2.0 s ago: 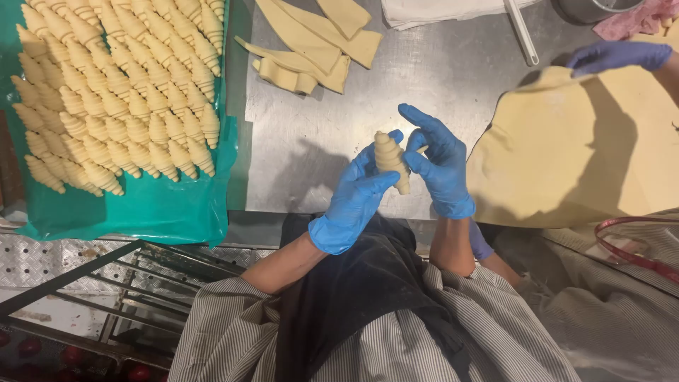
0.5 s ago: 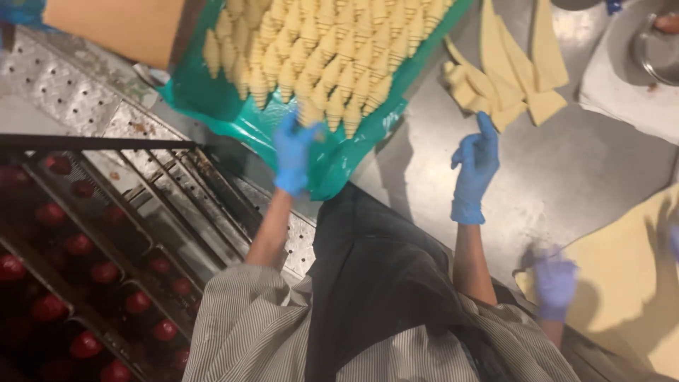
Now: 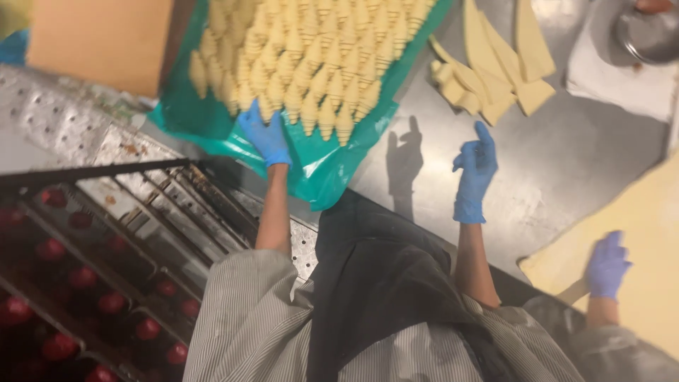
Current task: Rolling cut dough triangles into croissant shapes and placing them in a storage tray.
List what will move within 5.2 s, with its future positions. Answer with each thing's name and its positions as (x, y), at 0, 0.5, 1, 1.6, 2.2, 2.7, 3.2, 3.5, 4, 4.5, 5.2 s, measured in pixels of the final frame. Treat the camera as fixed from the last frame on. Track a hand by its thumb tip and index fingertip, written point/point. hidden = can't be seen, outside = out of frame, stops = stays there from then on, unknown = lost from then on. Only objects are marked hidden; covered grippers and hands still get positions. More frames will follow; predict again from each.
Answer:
rolled raw croissant: (263, 105) (234, 117) stops
croissant dough triangle: (533, 46) (533, 46) (535, 52) (665, 136) (534, 225) (470, 195) (417, 162) (407, 165) (461, 178) (454, 182) (454, 184)
croissant dough triangle: (535, 49) (535, 49) (529, 56) (595, 122) (486, 209) (447, 185) (560, 95) (521, 87) (469, 77) stops
left hand: (278, 113)/(256, 99) (270, 132)/(265, 126) (359, 175)/(356, 164) (468, 137)/(461, 137) (469, 188)/(458, 190) (434, 179)/(433, 166) (363, 170)/(373, 162) (374, 173)/(373, 165) (436, 188)/(431, 170) (417, 209)/(411, 199) (417, 253)/(431, 208)
right hand: (468, 147)/(478, 126) (521, 134)/(526, 131) (501, 74)/(527, 88) (531, 107)/(581, 87) (477, 190)/(482, 170) (461, 175)/(452, 171) (598, 103)/(600, 87) (564, 68)/(564, 57) (469, 175)/(425, 174) (471, 149)/(457, 142) (473, 146)/(460, 145)

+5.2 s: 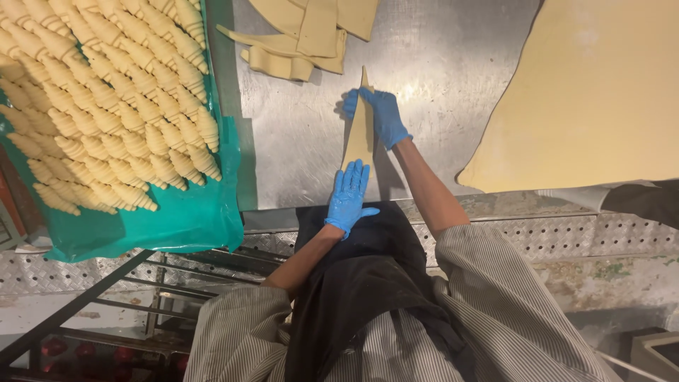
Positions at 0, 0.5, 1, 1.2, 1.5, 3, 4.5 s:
croissant dough triangle: (360, 136) (364, 116) (366, 105) (367, 104) (375, 112) (357, 133) (359, 119)
left hand: (378, 212)/(364, 164) (381, 207)/(369, 161) (382, 204)/(370, 157) (382, 206)/(370, 159) (371, 188)/(340, 140) (367, 220)/(353, 171) (362, 175)/(356, 141)
right hand: (361, 87)/(351, 92) outside outside outside (400, 101)/(409, 83) (351, 207)/(361, 172) (356, 169)/(360, 141)

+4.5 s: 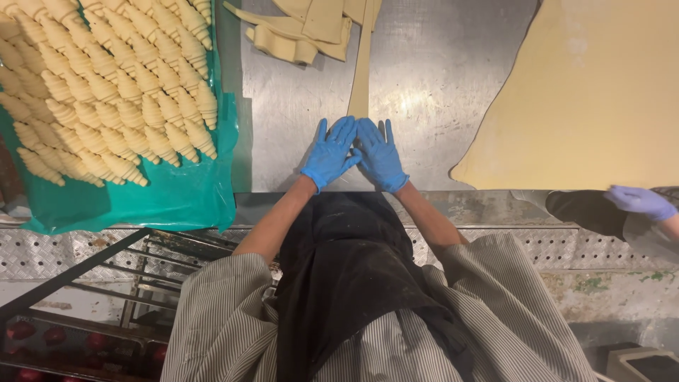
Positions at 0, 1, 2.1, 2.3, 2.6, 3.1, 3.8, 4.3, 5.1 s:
croissant dough triangle: (360, 101) (355, 116) (401, 166) (396, 176) (396, 181) (401, 176) (403, 174) (403, 179) (403, 180)
left hand: (359, 159)/(355, 124) (351, 125)/(365, 104) (384, 171)/(396, 145) (388, 178)/(399, 150) (390, 184)/(401, 153) stops
right hand: (354, 152)/(359, 123) (351, 136)/(366, 105) (398, 188)/(386, 110) (400, 194)/(384, 118) (403, 196)/(385, 120) (405, 195)/(391, 123) (410, 196)/(398, 122) (410, 198)/(401, 124) (413, 199)/(406, 126)

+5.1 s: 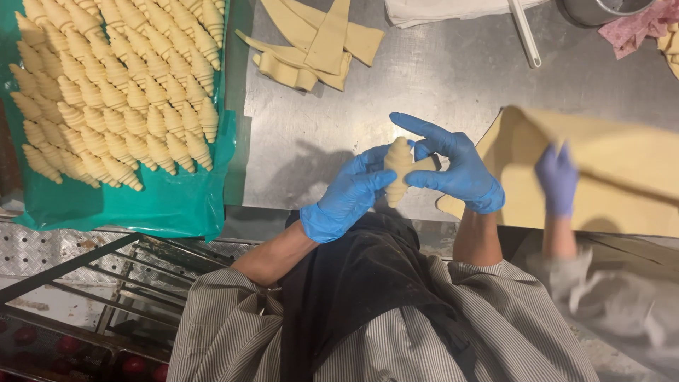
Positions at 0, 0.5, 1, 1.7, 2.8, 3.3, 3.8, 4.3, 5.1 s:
right hand: (407, 186)/(402, 120) (411, 187)/(406, 120) (409, 186)/(407, 121) (411, 185)/(409, 121) (413, 180)/(416, 117) (418, 173)/(425, 112) (419, 166)/(429, 110) (417, 160)/(428, 107) (413, 145)/(427, 97)

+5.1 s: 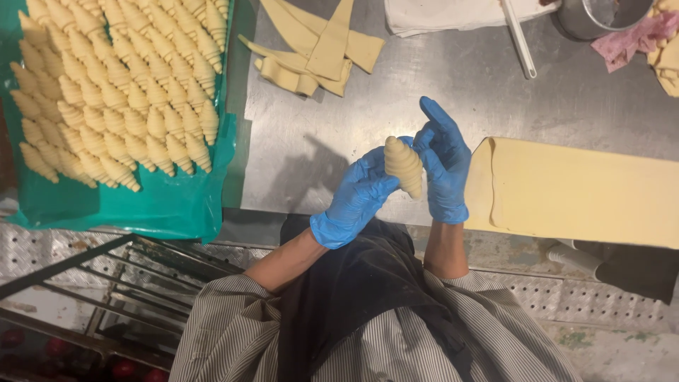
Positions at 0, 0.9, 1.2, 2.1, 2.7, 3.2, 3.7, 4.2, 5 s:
croissant dough triangle: (403, 166) (176, 172) stops
croissant dough triangle: (332, 46) (332, 46) (332, 46) (372, 20) (383, 118) (368, 160) (362, 156) (364, 145) (372, 112)
left hand: (391, 180)/(398, 147) (191, 169)/(167, 169) (191, 162)/(166, 164) (325, 179)/(318, 165) (356, 169)/(367, 163) (354, 189)/(360, 181) (378, 221)/(370, 191) (380, 217)/(370, 179) (388, 209)/(378, 170)
right hand: (413, 150)/(427, 104) (377, 111)/(377, 84) (411, 105)/(411, 94) (361, 65)/(354, 50) (382, 158)/(373, 144) (372, 145)/(356, 151) (360, 134)/(351, 134) (367, 110)/(359, 113) outside

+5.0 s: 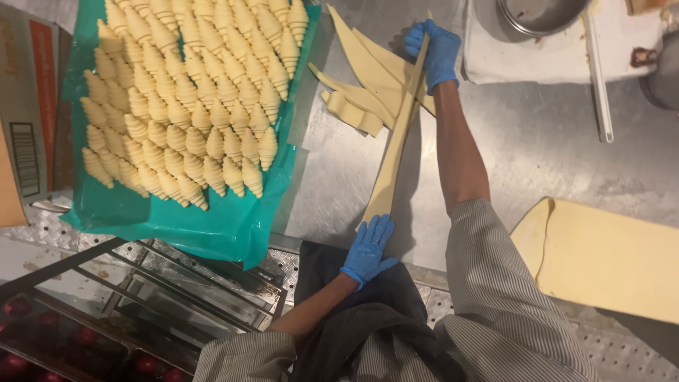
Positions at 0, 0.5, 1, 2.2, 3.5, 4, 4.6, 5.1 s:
croissant dough triangle: (392, 162) (392, 180) (378, 186) (369, 182) (374, 178) (375, 193) (378, 187) (384, 186)
left hand: (396, 260)/(391, 221) (387, 260)/(377, 217) (363, 264)/(354, 212) (360, 266)/(362, 215) (372, 247)/(369, 201) (363, 215)/(367, 206) (370, 208)/(377, 195) (378, 198)/(384, 180)
right hand: (429, 19)/(419, 26) (459, 57)/(456, 46) (367, 248)/(390, 224) (356, 243)/(366, 218) (365, 229)/(373, 206) (372, 221)/(377, 205) (376, 214)/(382, 198) (375, 216)/(410, 171)

